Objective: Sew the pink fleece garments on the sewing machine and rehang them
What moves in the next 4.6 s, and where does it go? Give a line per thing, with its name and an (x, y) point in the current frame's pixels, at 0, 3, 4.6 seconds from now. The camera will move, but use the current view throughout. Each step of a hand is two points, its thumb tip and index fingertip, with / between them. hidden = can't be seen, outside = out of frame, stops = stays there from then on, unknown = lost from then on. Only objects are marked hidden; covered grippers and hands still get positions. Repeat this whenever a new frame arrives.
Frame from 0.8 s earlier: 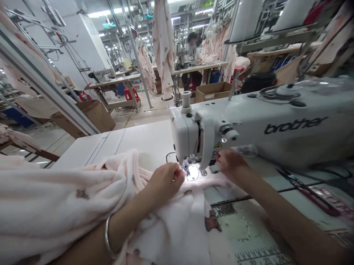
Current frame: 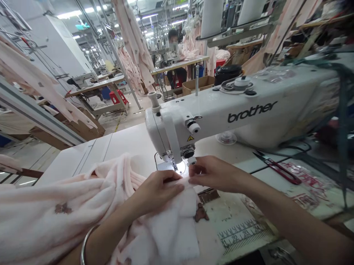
pink fleece garment with bear print: (105, 206) (99, 206) (90, 210)
left hand: (183, 186)/(186, 186) (170, 165)/(169, 167) unknown
right hand: (192, 180)/(195, 180) (194, 190)/(182, 191) (188, 199)/(170, 182)

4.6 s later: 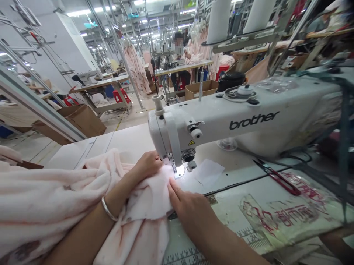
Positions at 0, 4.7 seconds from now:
pink fleece garment with bear print: (88, 206) (52, 1)

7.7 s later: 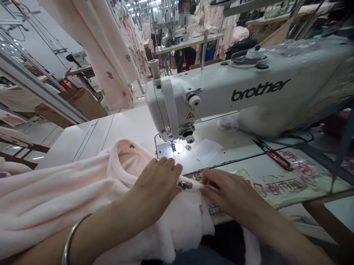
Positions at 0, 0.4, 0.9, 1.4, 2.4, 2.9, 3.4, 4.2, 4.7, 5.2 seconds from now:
pink fleece garment with bear print: (94, 195) (105, 187) (113, 185) (108, 189) (105, 174) (103, 174) (102, 174) (101, 173) (106, 168) (96, 176)
left hand: (178, 184)/(174, 181) (192, 192)/(187, 180) (194, 182)/(189, 187) (193, 181)/(191, 182) (169, 151)/(166, 155) (168, 149)/(166, 151) stops
right hand: (206, 186)/(207, 189) (201, 184)/(205, 183) (202, 182)/(210, 181) (199, 179)/(199, 183) (174, 143)/(174, 142) (182, 148)/(182, 147) unknown

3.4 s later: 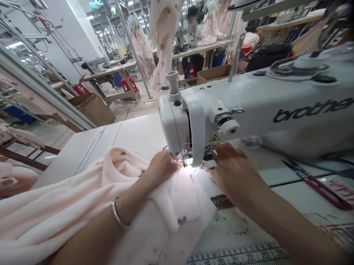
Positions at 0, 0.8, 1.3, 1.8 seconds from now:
pink fleece garment with bear print: (105, 195) (104, 195) (109, 189) (98, 200)

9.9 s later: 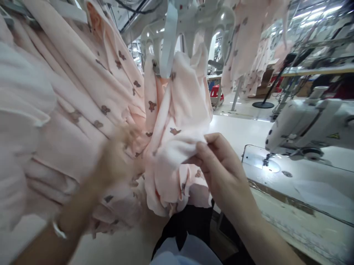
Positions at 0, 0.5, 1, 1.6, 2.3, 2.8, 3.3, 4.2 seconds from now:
pink fleece garment with bear print: (174, 136) (132, 127) (210, 174) (234, 143) (208, 142) (202, 142) (218, 123) (213, 135)
right hand: (201, 142)/(201, 146) (162, 237)/(152, 220) (291, 177)/(252, 184) (251, 192)/(251, 175) unknown

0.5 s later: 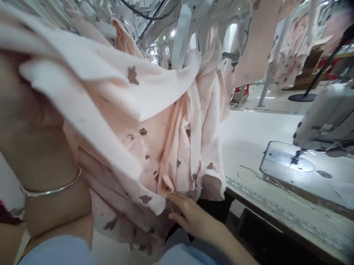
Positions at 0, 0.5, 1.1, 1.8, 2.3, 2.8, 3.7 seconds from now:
pink fleece garment with bear print: (149, 121) (210, 148) (239, 127) (221, 134) (216, 136) (233, 116) (228, 129)
right hand: (174, 216)/(166, 202) (279, 145)/(248, 157) (257, 173)/(257, 158) unknown

